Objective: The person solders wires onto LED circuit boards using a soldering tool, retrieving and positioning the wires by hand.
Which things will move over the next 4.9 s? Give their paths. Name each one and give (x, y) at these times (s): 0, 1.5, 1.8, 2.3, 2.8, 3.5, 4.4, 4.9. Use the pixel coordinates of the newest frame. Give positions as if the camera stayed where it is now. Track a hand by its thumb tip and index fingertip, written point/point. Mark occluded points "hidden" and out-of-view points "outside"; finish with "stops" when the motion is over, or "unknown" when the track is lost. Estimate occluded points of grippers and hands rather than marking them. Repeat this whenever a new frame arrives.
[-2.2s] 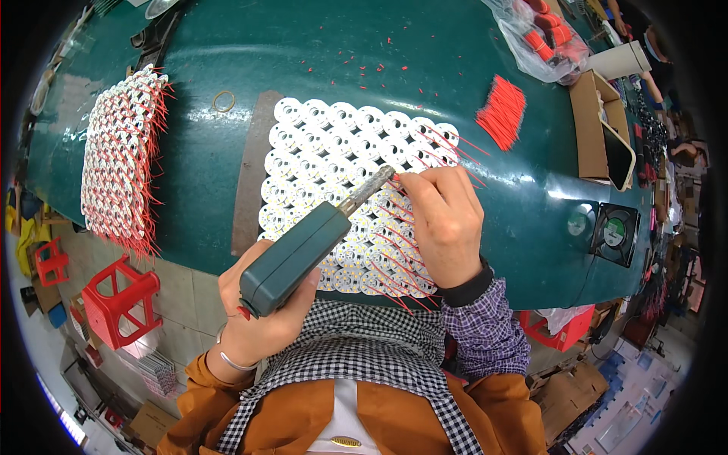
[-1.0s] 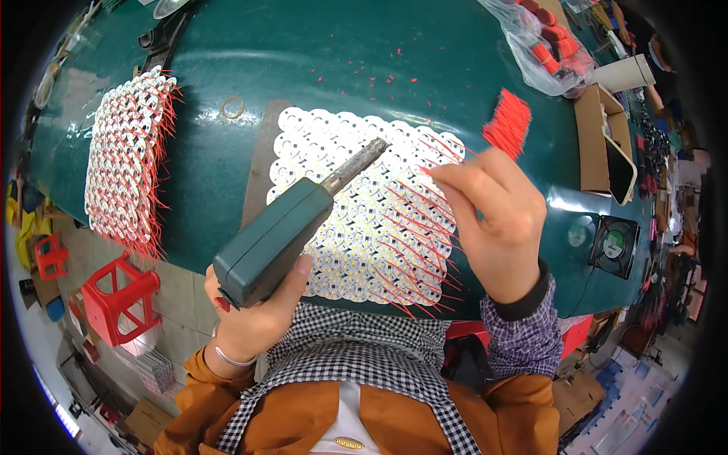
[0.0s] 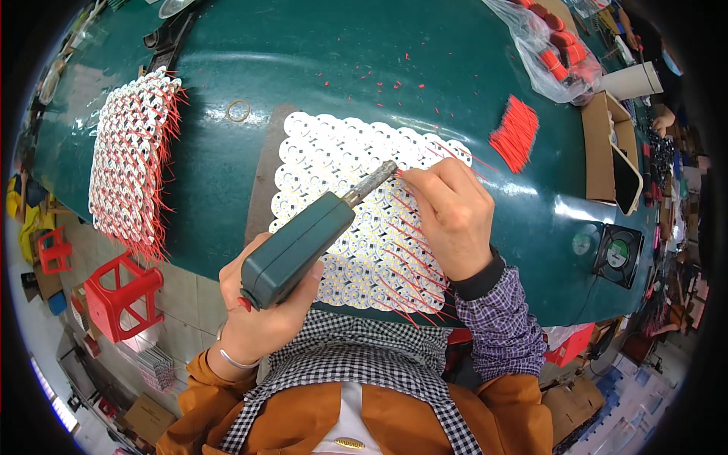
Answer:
dark green soldering gun: (307, 239) (299, 227) (285, 219) (301, 205) (310, 203) (312, 193) (297, 190) (256, 207)
left hand: (316, 268)/(310, 251) (317, 265)/(308, 251) (308, 256)/(294, 239) (318, 242)/(307, 233) (324, 239)/(315, 231) (329, 234)/(317, 226) (325, 234)/(309, 220) (295, 242)/(277, 212)
right hand: (415, 183)/(413, 176) (431, 184)/(426, 173) (444, 172)/(444, 168) (417, 158)/(418, 152) (421, 157)/(421, 154) (426, 152)/(427, 151) (429, 151)/(430, 152) (524, 133)/(528, 134)

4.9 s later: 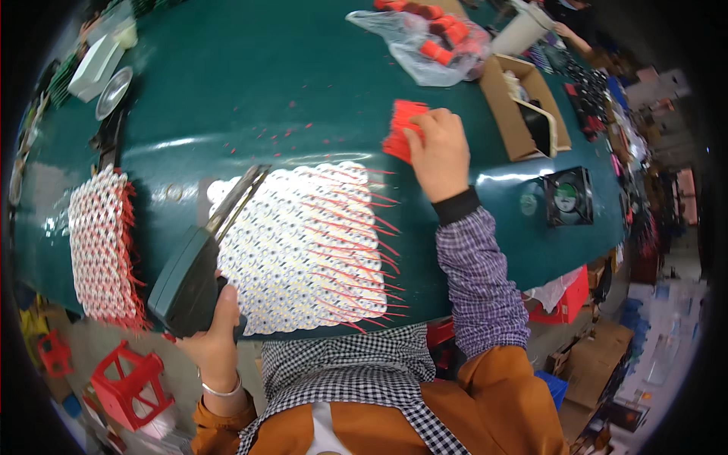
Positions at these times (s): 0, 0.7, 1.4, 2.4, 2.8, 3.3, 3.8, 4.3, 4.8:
dark green soldering gun: (196, 268) (172, 252) (143, 265) (194, 350) (202, 351) (203, 350) (240, 373) (259, 375) (261, 374)
small bunch of red wires: hidden hidden hidden (376, 240) (354, 255) (356, 257) (307, 316) (310, 310) (309, 310)
left hand: (232, 288)/(212, 268) (206, 286)/(203, 302) (181, 275)/(178, 276) (227, 376)/(198, 346) (236, 373)/(213, 348) (237, 372)/(214, 347) (258, 391)/(247, 382) (272, 394)/(262, 383) (274, 394)/(265, 385)
right hand: (410, 127)/(415, 126) (365, 122)/(366, 121) (363, 128)/(365, 122) (389, 243)/(384, 238) (365, 260)/(362, 256) (369, 261)/(365, 258) (326, 318)/(312, 315) (329, 312)/(317, 309) (329, 316)/(316, 308)

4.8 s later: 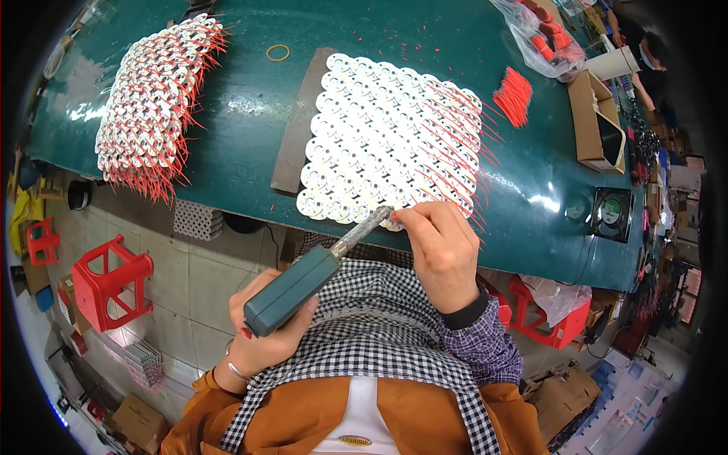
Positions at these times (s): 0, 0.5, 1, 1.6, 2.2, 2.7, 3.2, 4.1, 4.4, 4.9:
dark green soldering gun: (305, 278) (291, 283) (307, 277) (308, 276) (290, 283) (297, 286) (291, 288) (295, 267) (303, 265) (290, 270)
small bunch of red wires: (395, 215) (397, 216) (396, 214) (395, 215) (391, 221) (386, 221) (386, 220) (392, 200) stops
left hand: (311, 306)/(305, 291) (302, 311)/(295, 291) (313, 304)/(307, 286) (313, 302)/(307, 287) (299, 310)/(295, 290) (302, 312)/(296, 293) (301, 315)/(295, 299) (306, 296)/(297, 273) (310, 294)/(304, 276) (303, 298)/(294, 276)
right hand: (412, 229)/(405, 213) (416, 230)/(410, 215) (412, 230)/(406, 213) (411, 230)/(407, 211) (412, 235)/(404, 218) (408, 235)/(398, 218) (407, 236)/(399, 217) (411, 214)/(405, 197) stops

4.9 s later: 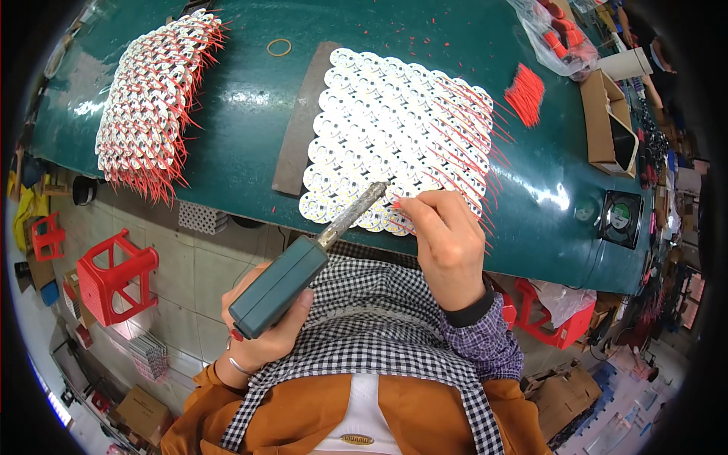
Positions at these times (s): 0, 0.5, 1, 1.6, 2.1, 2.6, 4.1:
dark green soldering gun: (292, 272) (301, 271) (297, 275) (299, 271) (293, 269) (311, 262) (306, 250)
small bunch of red wires: (397, 204) (397, 203) (397, 202) (398, 202) (405, 198) (404, 195) (399, 175)
left hand: (305, 301)/(297, 279) (310, 298)/(305, 279) (307, 301)/(302, 284) (309, 298)/(304, 282) (305, 296)/(297, 276) (317, 287)/(312, 269) (314, 274)/(309, 256)

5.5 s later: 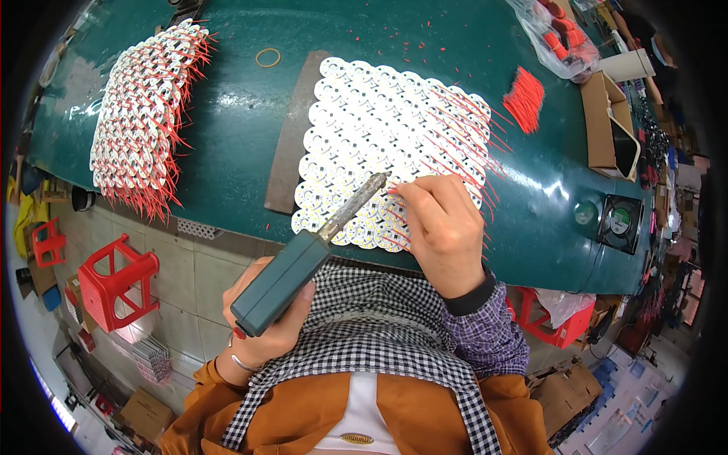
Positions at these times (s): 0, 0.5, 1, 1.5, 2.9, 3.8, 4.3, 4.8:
dark green soldering gun: (293, 268) (303, 261) (311, 256) (292, 263) (293, 246) (296, 247) (302, 239) (314, 233)
small bunch of red wires: (394, 188) (401, 183) (403, 182) (424, 182) (399, 162) (398, 163) (410, 159) (407, 158)
left hand: (304, 293)/(298, 274) (310, 285)/(304, 265) (316, 281)/(313, 263) (305, 288)/(299, 268) (304, 273)/(295, 250) (308, 272)/(302, 254) (313, 265)/(306, 241) (320, 257)/(315, 240)
right hand: (413, 203)/(408, 187) (426, 204)/(418, 181) (422, 204)/(419, 180) (446, 201)/(441, 182) (421, 182)/(412, 166) (418, 184)/(412, 166) (428, 177)/(424, 159) (425, 178)/(422, 158)

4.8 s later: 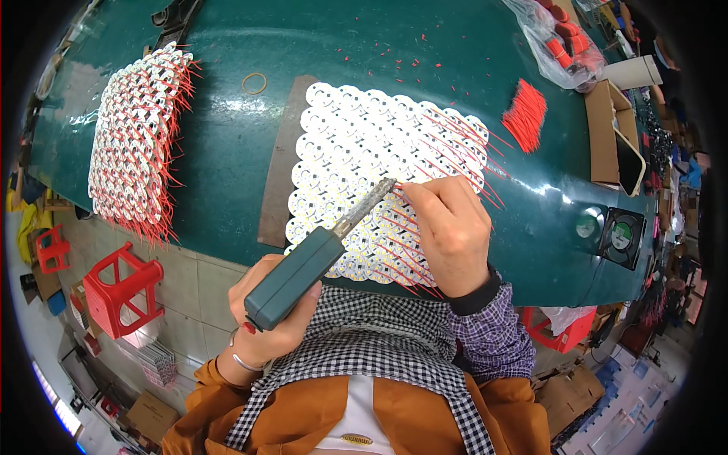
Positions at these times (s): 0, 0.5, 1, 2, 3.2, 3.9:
dark green soldering gun: (307, 264) (290, 269) (286, 248) (289, 248) (297, 231) (297, 226)
small bunch of red wires: (399, 187) (399, 185) (395, 168) (397, 165) (404, 157) (403, 155)
left hand: (313, 286)/(308, 271) (304, 292)/(298, 275) (300, 277)/(289, 254) (302, 274)/(293, 254) (312, 259)/(305, 245) (314, 258)/(304, 247)
right hand: (417, 206)/(414, 187) (417, 207)/(413, 187) (422, 188)/(411, 173) (415, 183)/(409, 172) (419, 169)/(417, 165) (418, 169)/(416, 165)

